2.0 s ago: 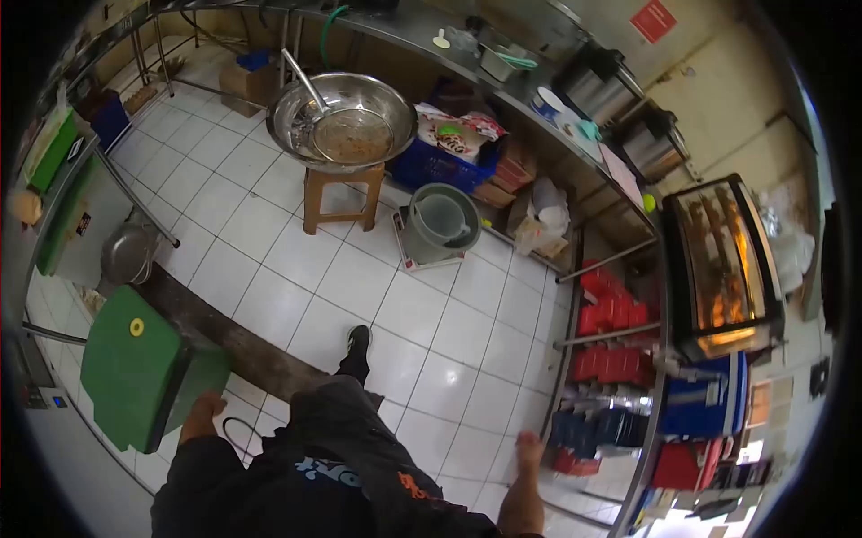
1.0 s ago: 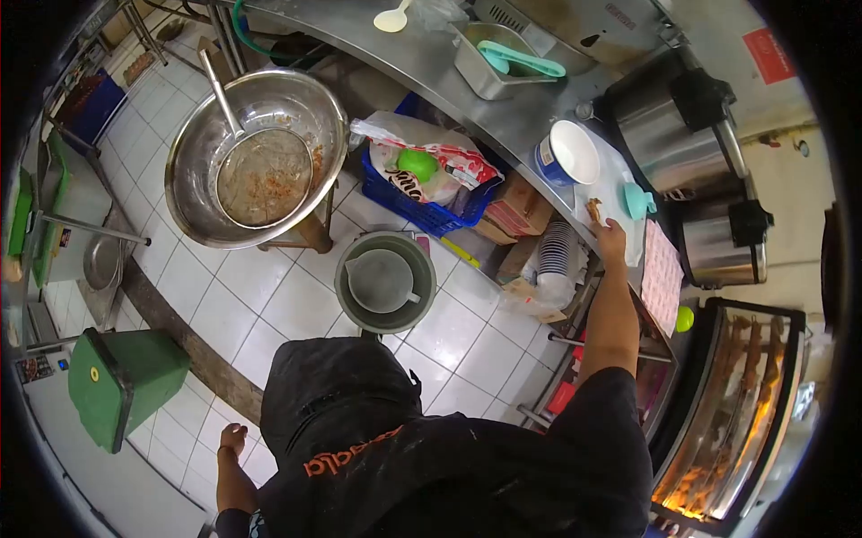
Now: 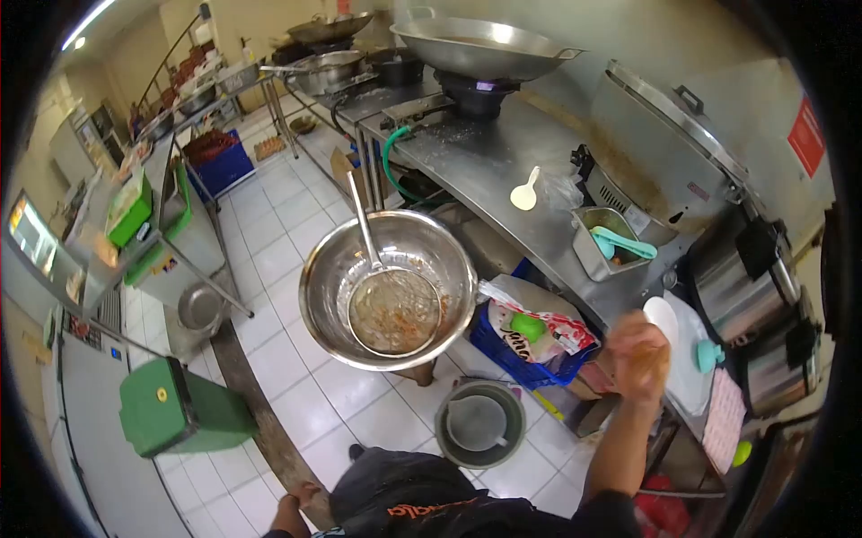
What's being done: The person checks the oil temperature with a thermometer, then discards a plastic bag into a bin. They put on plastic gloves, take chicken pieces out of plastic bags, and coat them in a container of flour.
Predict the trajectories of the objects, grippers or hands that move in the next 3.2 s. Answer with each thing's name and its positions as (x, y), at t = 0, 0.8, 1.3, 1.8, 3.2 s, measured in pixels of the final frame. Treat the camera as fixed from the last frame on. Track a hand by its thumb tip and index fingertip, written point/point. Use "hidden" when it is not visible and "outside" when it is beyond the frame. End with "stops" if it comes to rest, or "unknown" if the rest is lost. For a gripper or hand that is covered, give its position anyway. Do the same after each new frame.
left hand: (315, 493)/(317, 484) (240, 431)/(245, 428) (201, 310)/(202, 315) (219, 253)/(221, 255) (285, 58)/(290, 59)
right hand: (648, 377)/(638, 345) (170, 243)/(167, 242) (248, 187)/(245, 193) (255, 152)/(257, 154) (304, 81)/(314, 77)

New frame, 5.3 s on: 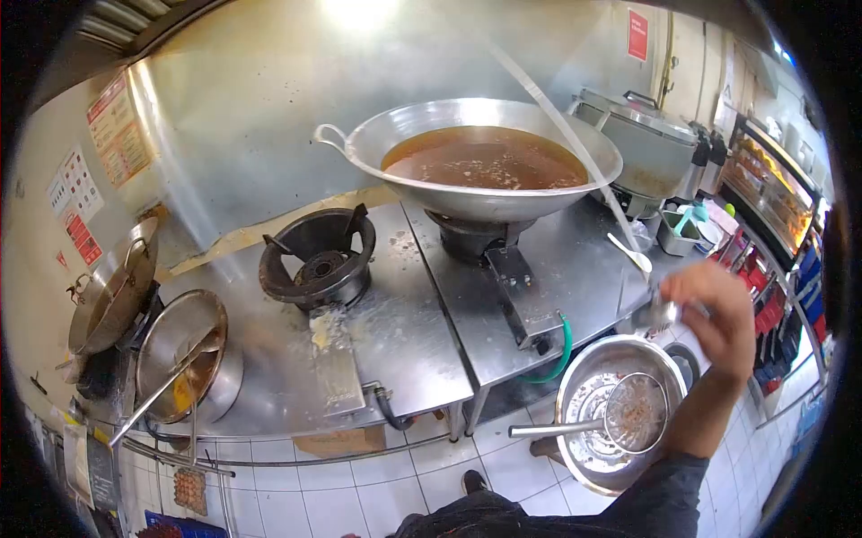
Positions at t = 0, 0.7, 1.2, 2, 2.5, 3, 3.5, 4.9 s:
dial probe thermometer: (659, 312) (600, 181) (588, 182) (586, 181) (586, 181) (586, 181) (588, 180) (263, 196)
fine mesh skimmer: (197, 366) (197, 366) (197, 366) (194, 360) (149, 239) (500, 47) (559, 93) (438, 161)
left hand: (355, 537)/(357, 537) outside outside outside outside (548, 442)/(554, 400) (600, 169)/(591, 148) (272, 173)/(265, 168)
right hand: (676, 312)/(677, 298) (604, 177)/(595, 167) (594, 177)/(586, 166) (182, 414)/(178, 423) (199, 387)/(216, 399) (637, 154)/(629, 144) (669, 149)/(660, 141) (563, 176)/(550, 175)

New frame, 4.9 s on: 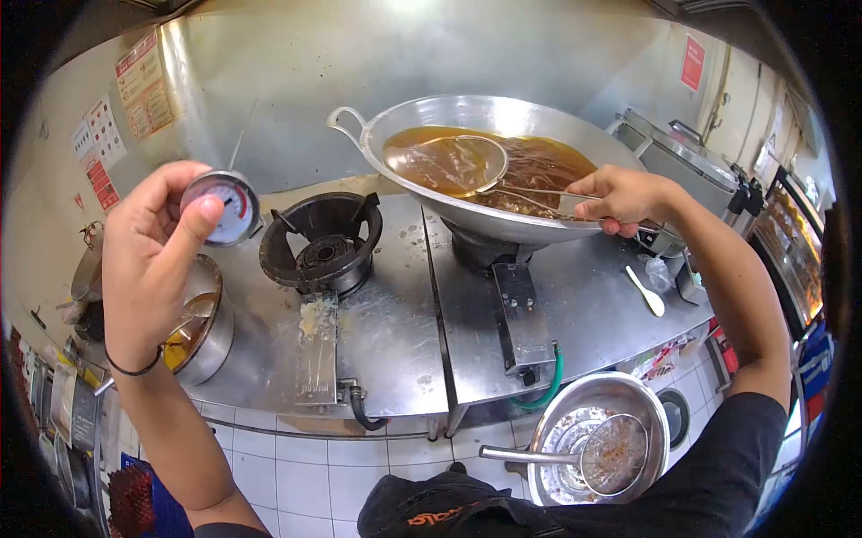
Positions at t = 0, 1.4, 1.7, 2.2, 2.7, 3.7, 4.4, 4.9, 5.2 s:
dial probe thermometer: (221, 208) (74, 412) (86, 441) (130, 412) (230, 406) (213, 427) (177, 447) (154, 471) (163, 488)
fine mesh skimmer: (455, 164) (155, 281) (169, 292) (155, 210) (547, 103) (458, 165) (420, 146) (303, 244) (212, 309)
left hand: (216, 195)/(217, 184) (72, 430)/(64, 416) (82, 456)/(74, 446) (126, 428)/(115, 416) (229, 417)/(225, 408) (214, 436)/(207, 429) (175, 456)/(169, 448) (154, 478)/(144, 470) (159, 495)/(148, 486)
right hand: (582, 212)/(569, 206) (228, 341)/(228, 329) (211, 328)/(213, 317) (242, 300)/(238, 286) (670, 178)/(666, 169) (571, 210)/(560, 199) (511, 270)/(509, 263) (241, 343)/(251, 313) (221, 339)/(218, 328)

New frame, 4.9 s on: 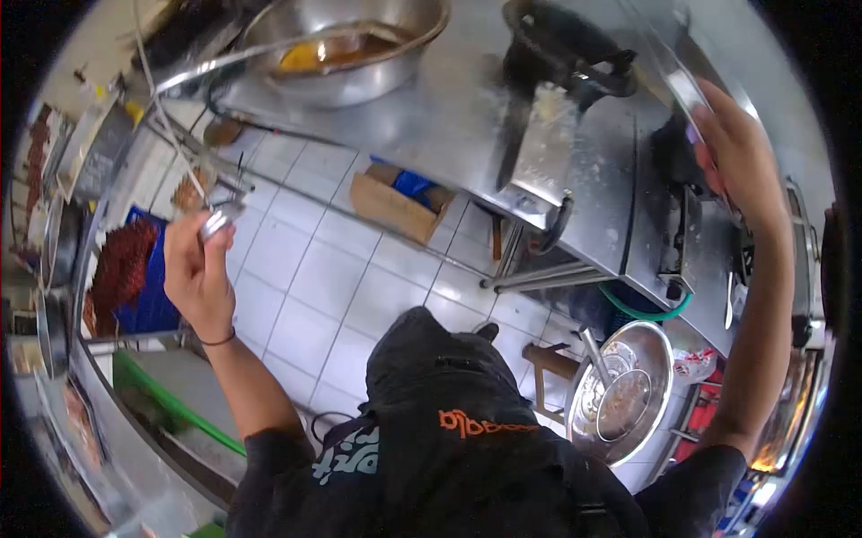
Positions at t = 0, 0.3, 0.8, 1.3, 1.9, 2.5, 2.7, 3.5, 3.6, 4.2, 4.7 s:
dial probe thermometer: (218, 219) (229, 256) (594, 243) (806, 252) (792, 235) (794, 247) (794, 247) hidden hidden hidden hidden
fine mesh skimmer: (667, 61) (406, 31) (380, 28) (380, 28) (380, 28) (380, 28) (380, 28) hidden hidden hidden hidden
left hand: (220, 233)/(207, 215) (225, 272)/(209, 252) (695, 287)/(753, 244) (816, 275)/(814, 261) (802, 256)/(805, 238) (357, 412)/(349, 407) (339, 435)/(335, 433) (272, 423)/(271, 426) (270, 425)/(271, 429) (274, 445)/(282, 447) (253, 403)/(268, 406)
right hand: (694, 110)/(688, 88) (526, 57)/(510, 42) (602, 414)/(593, 385) (633, 456)/(638, 442) (651, 445)/(655, 430) (551, 391)/(547, 375) (479, 369)/(475, 358) (276, 263)/(271, 260) (248, 270)/(243, 268) (160, 387)/(163, 388) (170, 406)/(169, 404)

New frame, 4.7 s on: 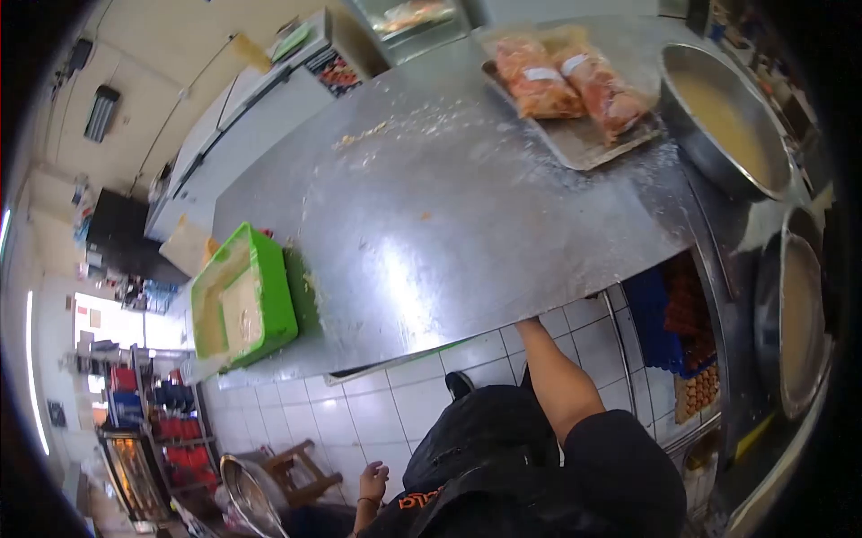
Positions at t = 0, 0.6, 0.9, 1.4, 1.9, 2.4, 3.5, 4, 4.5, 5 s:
large steel pan of orange flour: hidden (583, 372) (563, 441) (508, 520) (397, 536) (561, 442) (339, 421) stops
flour-coated plastic bag: hidden (550, 503) (550, 503) (550, 503) (550, 503) (550, 503) (635, 445) outside (102, 347) (189, 230)
left hand: (385, 469)/(381, 464) (474, 370)/(481, 368) (487, 415)/(493, 401) (455, 529)/(466, 514) outside outside/(447, 531) outside (304, 502)/(301, 498) (268, 436)/(271, 433) (221, 338)/(227, 336)
right hand: (512, 284)/(518, 278) (602, 450)/(606, 441) outside outside outside (677, 524)/(697, 499) outside unknown

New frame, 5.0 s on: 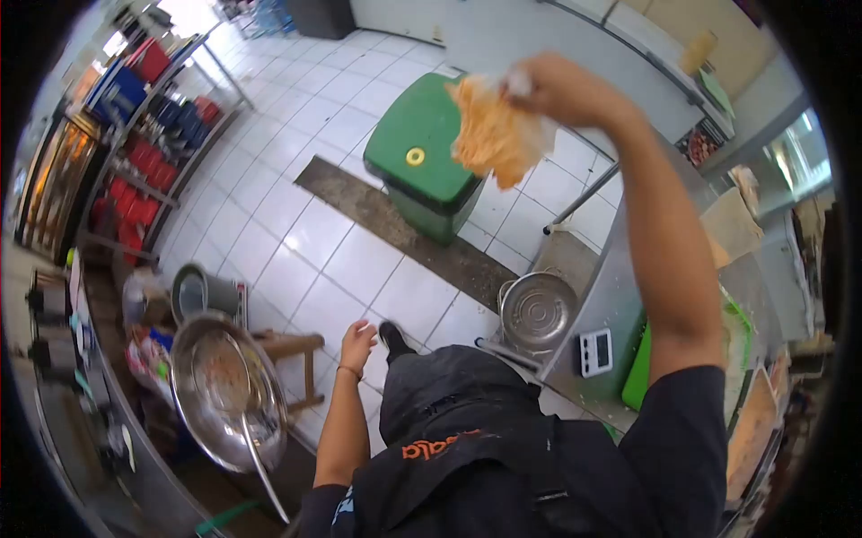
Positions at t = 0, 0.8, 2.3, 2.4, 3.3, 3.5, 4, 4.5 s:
flour-coated plastic bag: (498, 129) (515, 272) hidden hidden hidden hidden hidden hidden
green trash bin lid: (420, 137) (431, 81) (526, 460) hidden hidden hidden hidden hidden
smaller steel pan: (647, 451) (647, 451) (647, 451) (647, 451) (661, 392) (661, 381) (667, 432) (664, 474)
left hand: (373, 326)/(370, 323) (404, 108)/(409, 118) (587, 465)/(581, 458) (620, 461)/(607, 458) (629, 437)/(623, 447) (624, 434)/(621, 441) (628, 457)/(627, 451) (654, 488)/(653, 477)
right hand: (516, 99)/(516, 93) (499, 192)/(504, 196) (364, 492)/(366, 491) (368, 507)/(370, 505) outside/(526, 536) (570, 525)/(567, 523) (675, 472)/(677, 464) (686, 493)/(686, 493)

